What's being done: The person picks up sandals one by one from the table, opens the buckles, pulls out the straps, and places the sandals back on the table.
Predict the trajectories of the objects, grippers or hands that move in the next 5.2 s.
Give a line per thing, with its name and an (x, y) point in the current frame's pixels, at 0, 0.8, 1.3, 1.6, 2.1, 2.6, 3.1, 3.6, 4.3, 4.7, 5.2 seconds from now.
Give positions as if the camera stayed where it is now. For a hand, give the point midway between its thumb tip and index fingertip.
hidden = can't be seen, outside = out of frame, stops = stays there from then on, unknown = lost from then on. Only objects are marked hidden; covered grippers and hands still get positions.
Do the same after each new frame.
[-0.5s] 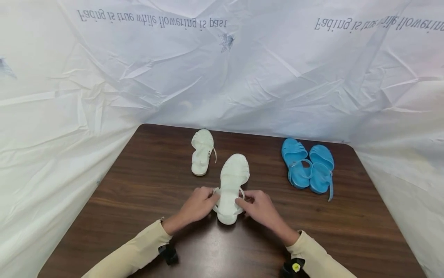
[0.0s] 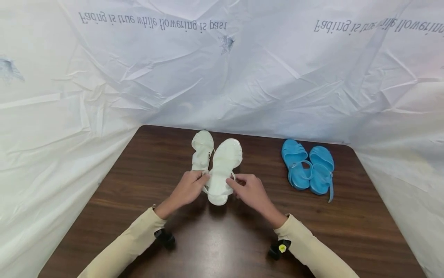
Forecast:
white sandal: (224, 172) (195, 145) (177, 141) (173, 147) (176, 153) (176, 152) stops
left hand: (207, 181) (177, 152) (161, 149) (158, 153) (162, 158) (165, 155) (167, 157) (167, 151) (194, 143) (223, 148) (255, 154)
right hand: (228, 183) (208, 148) (211, 149) (207, 153) (208, 153) (208, 159) (208, 153) (212, 150) (233, 149) (259, 149) (287, 151)

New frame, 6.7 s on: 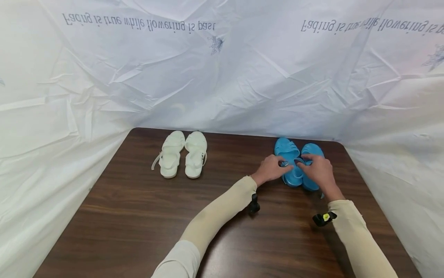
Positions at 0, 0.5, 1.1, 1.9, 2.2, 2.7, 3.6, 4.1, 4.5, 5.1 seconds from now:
blue sandal: (290, 162) (289, 162) (287, 162) (279, 157) (270, 159) (252, 170) (238, 191) (237, 195) stops
left hand: (293, 165) (290, 165) (287, 164) (277, 156) (267, 158) (248, 170) (233, 196) (232, 202) (231, 202) (223, 208)
right hand: (304, 161) (302, 162) (301, 158) (293, 153) (284, 155) (264, 168) (248, 191) (248, 198) (247, 198) (226, 198)

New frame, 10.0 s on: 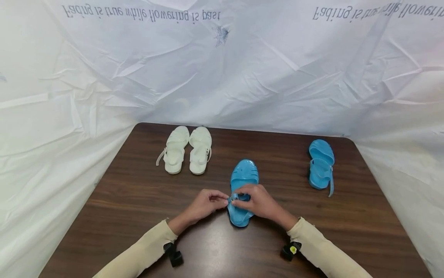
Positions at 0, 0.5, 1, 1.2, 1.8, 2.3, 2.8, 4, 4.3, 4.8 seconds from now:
left hand: (230, 202) (229, 201) (231, 202) (232, 201) (232, 205) (231, 201) (236, 200) (235, 195) (232, 192) (221, 195)
right hand: (233, 202) (233, 201) (232, 202) (231, 202) (234, 202) (233, 201) (236, 195) stops

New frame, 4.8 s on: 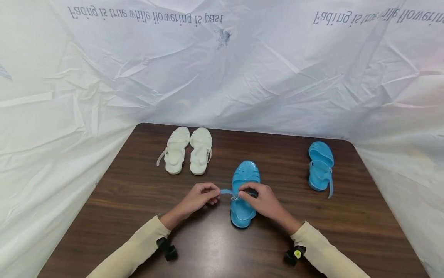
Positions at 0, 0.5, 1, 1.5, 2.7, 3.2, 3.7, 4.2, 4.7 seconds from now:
left hand: (222, 195) (224, 201) (241, 199) (239, 203) (234, 203) stops
right hand: (239, 194) (243, 195) (242, 195) (240, 197) (248, 201) (241, 193) (235, 202) (240, 202) (249, 200)

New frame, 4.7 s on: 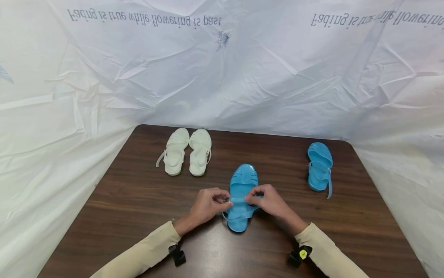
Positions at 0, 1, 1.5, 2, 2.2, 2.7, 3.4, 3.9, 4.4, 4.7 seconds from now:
blue sandal: (241, 198) (241, 198) (241, 198) (242, 198) (241, 198) (241, 197) (245, 189) (252, 177) (268, 164) (278, 159)
left hand: (233, 203) (240, 192) (228, 199) (233, 201) (238, 205) (229, 210) (234, 197) (243, 180) (260, 168) (269, 166)
right hand: (249, 201) (242, 190) (248, 195) (249, 204) (248, 206) (248, 204) (252, 193) (261, 180) (278, 167) (290, 161)

